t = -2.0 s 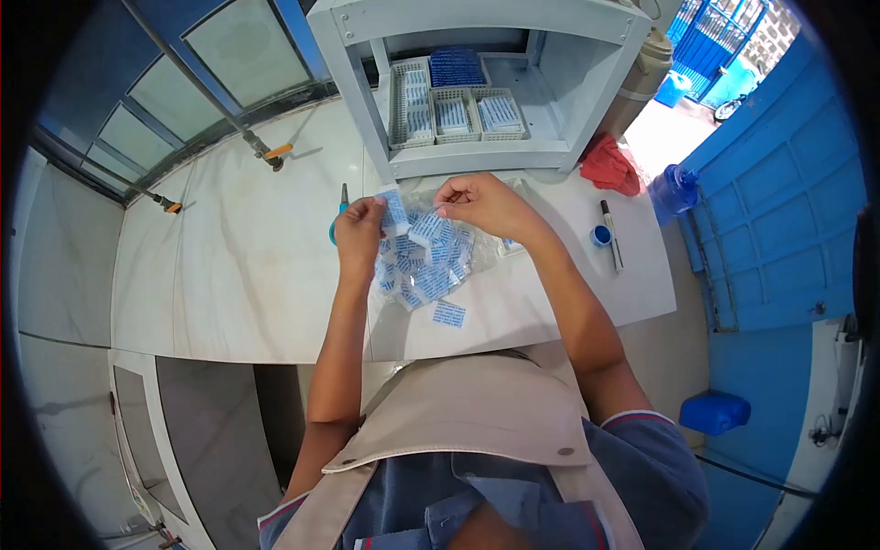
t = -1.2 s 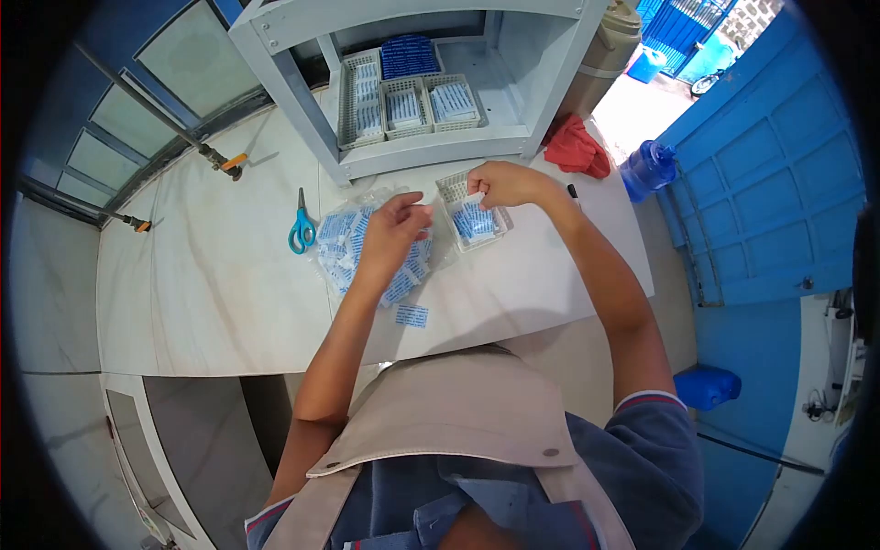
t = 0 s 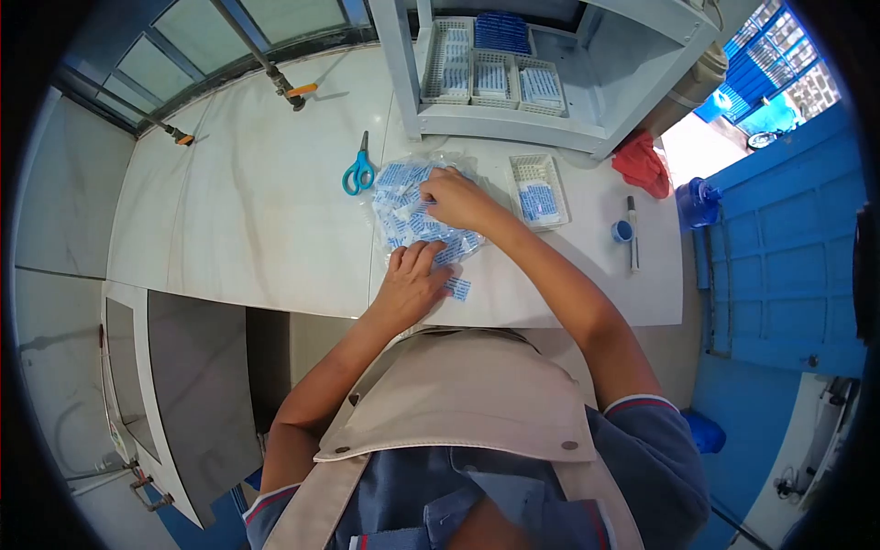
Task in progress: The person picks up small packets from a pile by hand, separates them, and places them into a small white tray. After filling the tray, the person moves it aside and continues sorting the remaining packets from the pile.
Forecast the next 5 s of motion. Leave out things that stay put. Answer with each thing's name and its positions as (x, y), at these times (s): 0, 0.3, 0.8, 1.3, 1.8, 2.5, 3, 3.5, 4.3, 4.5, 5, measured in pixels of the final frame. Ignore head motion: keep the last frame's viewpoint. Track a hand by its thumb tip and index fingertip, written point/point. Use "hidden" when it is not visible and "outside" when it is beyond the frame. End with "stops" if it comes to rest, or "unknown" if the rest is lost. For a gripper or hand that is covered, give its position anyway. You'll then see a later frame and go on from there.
small white packet with blue print: (455, 289) (460, 291) (386, 221) (390, 210) (391, 207) (410, 187) (410, 184) (375, 202) (408, 199) (410, 191) (425, 184)
small white packet with blue print: hidden hidden (434, 205) (436, 198) (440, 192) (445, 165) (436, 180) (432, 189) (414, 203) (417, 199) (428, 179)
left hand: (447, 293)/(447, 279) (446, 294)/(447, 280) (391, 224)/(380, 209) (388, 209)/(389, 204) (384, 202)/(388, 201) (394, 175)/(402, 176) (399, 173)/(404, 182) (355, 198)/(360, 203) (393, 185)/(400, 189) (392, 184)/(401, 188) (404, 181)/(420, 188)
right hand: (435, 207)/(427, 196) (441, 199)/(430, 187) (444, 215)/(429, 192) (457, 222)/(446, 203) (439, 202)/(435, 192) (450, 157)/(449, 146) (437, 177)/(441, 161) (433, 192)/(436, 181) (426, 201)/(429, 195) (435, 206)/(437, 203) (447, 183)/(450, 178)

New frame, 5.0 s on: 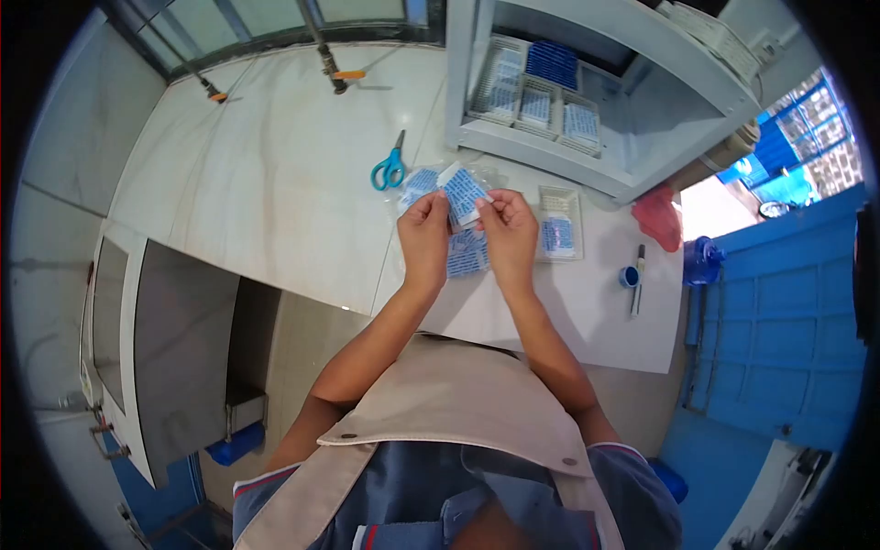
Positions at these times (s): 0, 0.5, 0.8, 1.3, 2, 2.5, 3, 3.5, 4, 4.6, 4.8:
small white packet with blue print: (459, 197) (469, 205) (495, 212) (523, 215) (569, 226) hidden hidden hidden hidden hidden hidden
small white packet with blue print: (463, 192) (477, 202) (506, 210) (569, 202) (584, 226) (587, 229) (569, 228) (574, 240) stops
left hand: (439, 190)/(453, 199) (465, 201)/(468, 208) (488, 208)/(492, 211) (518, 210)/(520, 215) (565, 221)/(565, 222) (577, 224)/(574, 232) (564, 215)/(563, 206) (561, 225)/(561, 215) (553, 224)/(557, 215) (457, 210)/(468, 204) (427, 226)/(431, 207)
right hand: (481, 200)/(483, 196) (493, 210)/(498, 210) (521, 217)/(523, 217) (580, 219)/(581, 219) (590, 235)/(591, 240) (593, 238)/(592, 243) (604, 250)/(618, 247) (589, 255)/(589, 245) (572, 245)/(572, 235) (496, 230)/(484, 221) (473, 222)/(468, 218)

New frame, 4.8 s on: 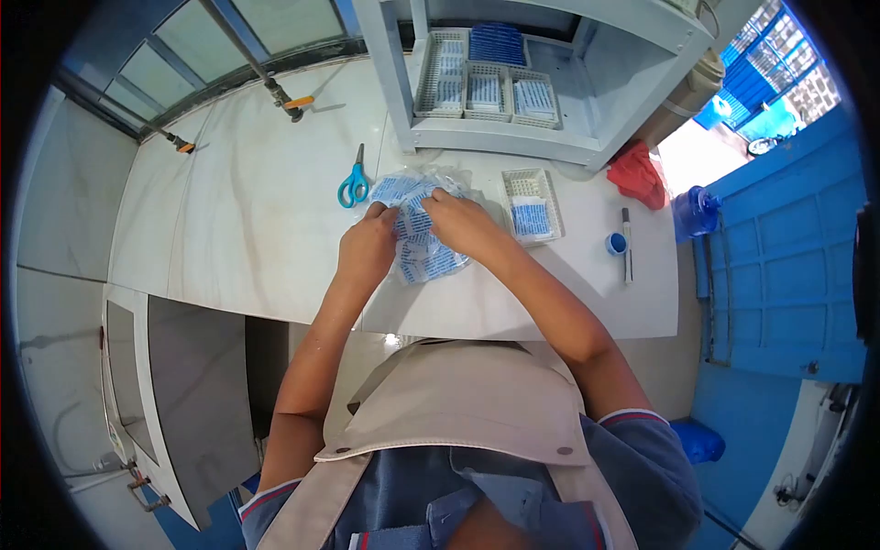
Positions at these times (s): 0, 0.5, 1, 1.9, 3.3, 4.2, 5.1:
small white packet with blue print: hidden hidden (412, 198) (412, 201) (506, 193) hidden hidden
small white packet with blue print: hidden (431, 200) (435, 193) (468, 184) (527, 193) (532, 211) (535, 217)
left hand: (395, 234)/(396, 215) (414, 224)/(413, 213) (411, 210)/(410, 201) (407, 212)/(405, 201) (489, 181)/(497, 182) (523, 203)/(514, 202) (446, 192)/(448, 174)
right hand: (441, 220)/(435, 217) (437, 212)/(434, 197) (436, 194)/(437, 192) (475, 172)/(469, 170) (542, 188)/(539, 185) (540, 222)/(545, 218) (506, 218)/(496, 205)

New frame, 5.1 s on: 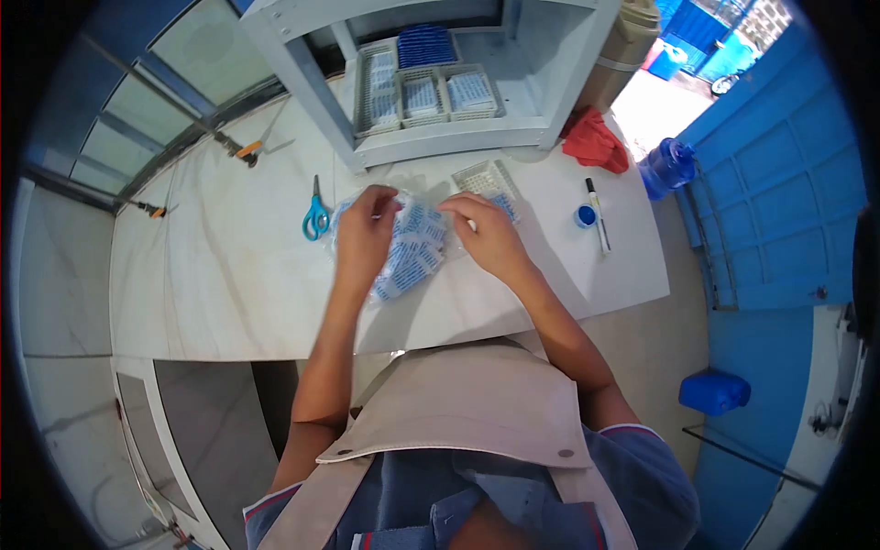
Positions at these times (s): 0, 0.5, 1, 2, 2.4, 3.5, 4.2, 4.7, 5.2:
small stack of white and blue packets: hidden hidden (386, 221) (383, 210) (397, 210) (437, 211) (491, 194) (481, 207) (485, 211)
left hand: (393, 207)/(392, 189) (369, 264)/(361, 242) (370, 253)/(365, 240) (381, 218)/(381, 209) (388, 218)/(385, 200) (430, 219)/(432, 197) (476, 208)/(468, 188) (380, 229)/(377, 216) (384, 268)/(378, 250)
right hand: (458, 219)/(446, 208) (390, 239)/(385, 222) (390, 228)/(388, 215) (392, 207)/(398, 184) (402, 205)/(404, 179) (448, 197)/(450, 187) (496, 189)/(491, 170) (492, 199)/(485, 180) (415, 253)/(406, 249)

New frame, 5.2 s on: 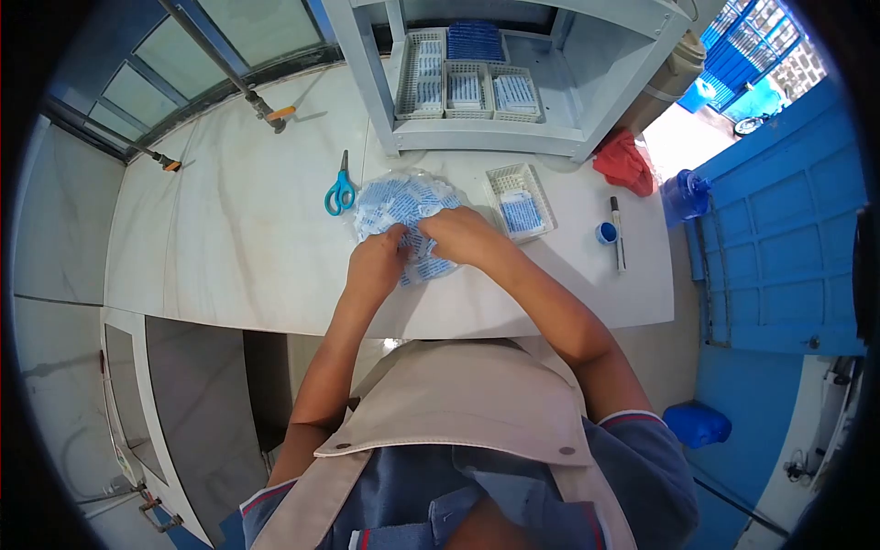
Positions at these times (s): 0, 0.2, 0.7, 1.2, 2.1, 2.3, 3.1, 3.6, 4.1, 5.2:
small white packet with blue print: hidden hidden (389, 214) (393, 197) (400, 195) (398, 194) (398, 202) (393, 196) (393, 192) (387, 185)
small white packet with blue print: hidden hidden (418, 204) (415, 191) (420, 213) (422, 214) (426, 201) (419, 224) (412, 219) (404, 217)
left hand: (407, 253)/(403, 234) (402, 245)/(401, 227) (385, 210)/(393, 206) (392, 197)/(393, 196) (402, 203)/(400, 194) (404, 204)/(400, 193) (404, 216)/(405, 203) (396, 205)/(395, 194) (394, 199)/(388, 191) (384, 189)/(379, 181)
right hand: (441, 242)/(432, 237) (435, 247)/(426, 243) (420, 215)/(422, 206) (414, 197)/(412, 189) (420, 201)/(424, 186) (423, 199)/(424, 185) (431, 185)/(429, 173) (421, 211)/(413, 193) (416, 209)/(416, 194) (411, 205)/(417, 185)

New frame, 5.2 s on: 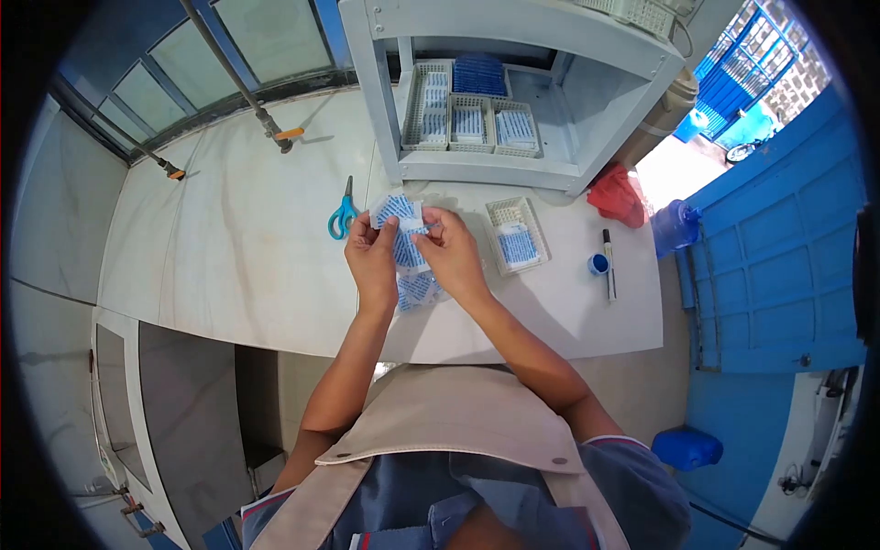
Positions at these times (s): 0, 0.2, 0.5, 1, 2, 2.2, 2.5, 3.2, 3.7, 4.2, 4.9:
small white packet with blue print: (393, 213) (395, 208) (394, 212) (405, 228) (507, 229) (518, 238) (520, 244) (515, 248) hidden hidden hidden
small white packet with blue print: (408, 245) (412, 241) (416, 247) (425, 230) (538, 226) (543, 236) (550, 228) (534, 231) (525, 242) (517, 245) (516, 245)
left hand: (391, 217)/(386, 209) (395, 216)/(389, 207) (392, 222)/(387, 214) (408, 232)/(405, 223) (506, 220)/(501, 212) (516, 233)/(511, 226) (513, 229)/(510, 222) (506, 233)/(508, 218) (508, 229)/(511, 221) (514, 222)/(509, 218) (509, 233)/(509, 221)
right hand: (415, 234)/(421, 214) (418, 236)/(419, 225) (417, 240)/(418, 227) (427, 222)/(426, 208) (543, 218)/(544, 201) (547, 229)/(550, 213) (553, 223)/(558, 207) (541, 227)/(545, 207) (529, 239)/(531, 215) (531, 254)/(533, 239) (525, 254)/(534, 245)

